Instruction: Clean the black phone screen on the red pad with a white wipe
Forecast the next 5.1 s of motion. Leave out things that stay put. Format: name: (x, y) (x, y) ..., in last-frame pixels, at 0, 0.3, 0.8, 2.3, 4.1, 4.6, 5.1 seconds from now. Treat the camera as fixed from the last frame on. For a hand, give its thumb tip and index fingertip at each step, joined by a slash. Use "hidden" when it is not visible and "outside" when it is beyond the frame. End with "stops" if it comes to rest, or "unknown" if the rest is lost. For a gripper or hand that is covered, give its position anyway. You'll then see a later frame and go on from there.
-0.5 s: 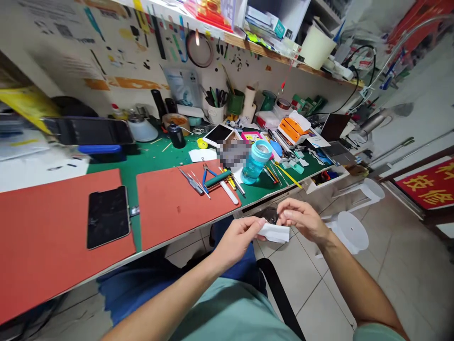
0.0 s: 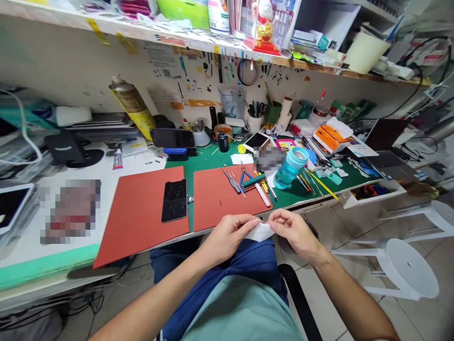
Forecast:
white wipe: (260, 232) (247, 235) (236, 240) (231, 211) hidden hidden (204, 169)
black phone screen with flex cable: (175, 200) (175, 200) (175, 200) (179, 209) (166, 213) (159, 215) (146, 214)
left hand: (262, 221)/(264, 231) (245, 222)/(251, 216) (231, 241)/(236, 240) (169, 189)/(181, 198) (168, 208)/(173, 194) (159, 215)/(167, 200) (97, 243)/(107, 225)
right hand: (268, 226)/(267, 223) (251, 227)/(252, 211) (235, 229)/(241, 220) (222, 213)/(229, 211) unknown

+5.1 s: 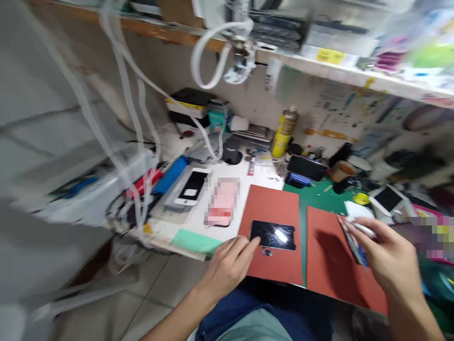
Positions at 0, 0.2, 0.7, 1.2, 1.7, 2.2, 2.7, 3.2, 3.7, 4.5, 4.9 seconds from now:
white wipe: (360, 227) (377, 196) (356, 179) (340, 168) (328, 159) (328, 159) (348, 157) (256, 241) (254, 230) (254, 244) (255, 229)
left hand: (249, 249)/(261, 238) (249, 244)/(265, 238) (252, 240)/(266, 235) (250, 241)/(260, 236) (250, 245)/(260, 239) (246, 269)/(251, 256) (249, 276)/(250, 260) (233, 251)/(234, 256) stops
right hand: (348, 227)/(352, 223) (370, 192)/(367, 192) (345, 158)/(335, 155) (335, 164)/(323, 156) (334, 167)/(323, 159) (334, 168)/(324, 160) (348, 166)/(340, 158) (258, 262)/(252, 253) (255, 256)/(250, 246) (255, 257)/(251, 249) (255, 253)/(250, 245)

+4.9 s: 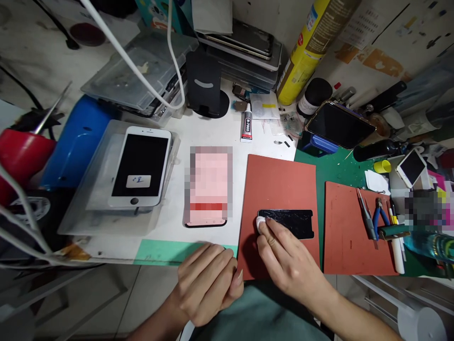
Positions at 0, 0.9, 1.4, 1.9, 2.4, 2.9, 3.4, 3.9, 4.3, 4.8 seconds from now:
white wipe: (260, 223) (261, 219) (261, 227) (262, 228) (259, 216) (280, 229) (272, 229) (266, 240) (286, 230) (282, 238)
left hand: (233, 271)/(238, 270) (232, 270)/(237, 271) (231, 270)/(235, 270) (232, 269)/(236, 270) (232, 269)/(236, 269) (233, 268)/(236, 272) (236, 265)/(238, 271) (233, 264)/(236, 273) (237, 264)/(238, 271) (240, 263)/(240, 271)
right hand: (267, 260)/(258, 246) (267, 253)/(258, 242) (265, 250)/(258, 237) (266, 251)/(257, 238) (266, 254)/(259, 242) (279, 261)/(269, 248) (278, 255)/(268, 244) (279, 264)/(269, 252) (284, 261)/(275, 250) (288, 263)/(279, 257)

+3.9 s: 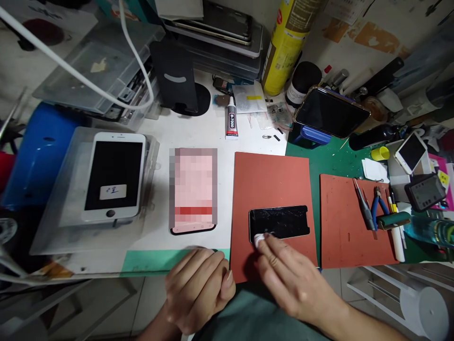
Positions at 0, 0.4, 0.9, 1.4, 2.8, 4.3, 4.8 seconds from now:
white wipe: (259, 240) (279, 227) (276, 237) (266, 244) (285, 240) (278, 215) (270, 226)
right hand: (273, 264)/(262, 253) (278, 260)/(269, 249) (282, 262)/(273, 257) (286, 269)/(277, 262) (291, 266)/(282, 261) (280, 248)/(272, 239) (280, 252)/(271, 244)

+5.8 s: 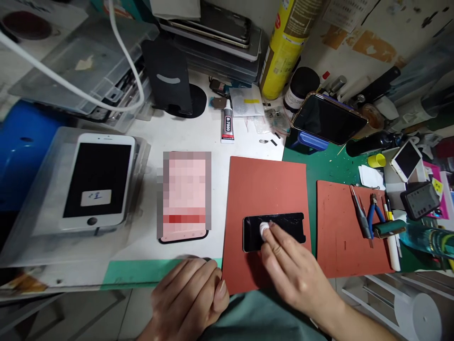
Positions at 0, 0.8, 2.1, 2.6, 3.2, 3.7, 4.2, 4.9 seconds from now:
white wipe: (264, 228) (263, 221) (255, 221) (263, 231) (267, 227) (285, 223) (323, 209) (398, 311)
right hand: (264, 254)/(257, 244) (263, 254)/(257, 241) (263, 256)/(257, 244) (268, 255)/(262, 244) (277, 252)/(271, 243) (286, 245)/(279, 237) (330, 231)/(315, 222) outside/(416, 294)

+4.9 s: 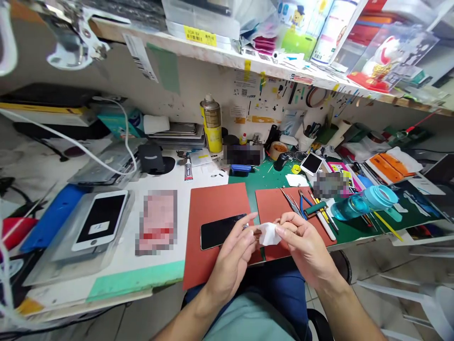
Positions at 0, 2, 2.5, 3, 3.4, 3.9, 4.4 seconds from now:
white wipe: (268, 234) (259, 142) (264, 139) (210, 246) (233, 238) (244, 238) (233, 245)
left hand: (251, 231)/(257, 215) (174, 253)/(184, 240) (170, 262)/(185, 250) (174, 265)/(188, 254) (173, 261)/(188, 255) (172, 261)/(190, 254) (173, 265)/(190, 254)
right hand: (280, 227)/(281, 225) (265, 148)/(255, 144) (270, 144)/(264, 143) (211, 270)/(207, 265) (238, 258)/(232, 254) (241, 259)/(235, 256) (237, 263)/(231, 260)

